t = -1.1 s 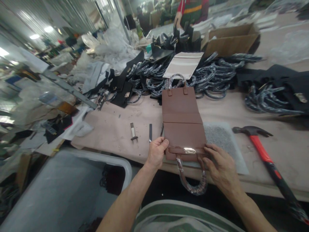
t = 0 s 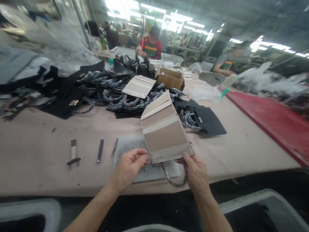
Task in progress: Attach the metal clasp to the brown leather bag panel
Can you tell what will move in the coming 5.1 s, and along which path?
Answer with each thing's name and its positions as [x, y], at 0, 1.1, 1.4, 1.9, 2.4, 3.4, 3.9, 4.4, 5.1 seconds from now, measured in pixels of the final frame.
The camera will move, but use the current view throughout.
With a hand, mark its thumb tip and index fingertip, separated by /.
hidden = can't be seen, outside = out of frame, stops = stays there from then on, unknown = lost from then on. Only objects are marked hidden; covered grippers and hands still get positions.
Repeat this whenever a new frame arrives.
brown leather bag panel with handles: [163, 129] [163, 128] [159, 126] [158, 128] [133, 136] [135, 136] stops
left hand: [149, 154]/[148, 153] [143, 156]/[146, 154] [140, 154]/[143, 153] [141, 155]/[143, 153] [129, 161]/[136, 160] [126, 169]/[127, 170] [116, 177]/[122, 177] [120, 177]/[129, 172] [102, 152]/[99, 153]
right hand: [183, 151]/[179, 147] [179, 154]/[179, 151] [174, 151]/[173, 147] [173, 153]/[171, 148] [136, 169]/[131, 159] [145, 166]/[143, 167] [152, 168]/[149, 175] [143, 173]/[140, 164] [142, 171]/[140, 164]

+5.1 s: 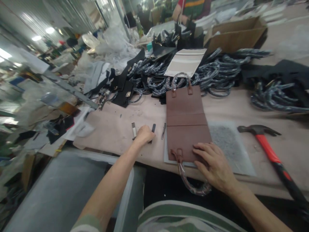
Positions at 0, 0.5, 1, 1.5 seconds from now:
flat dark metal bar tool: [153, 131] [163, 133] [179, 143] [184, 145]
left hand: [155, 136]/[153, 136] [168, 135]/[163, 135] [183, 148]/[182, 147] [185, 150]/[186, 149]

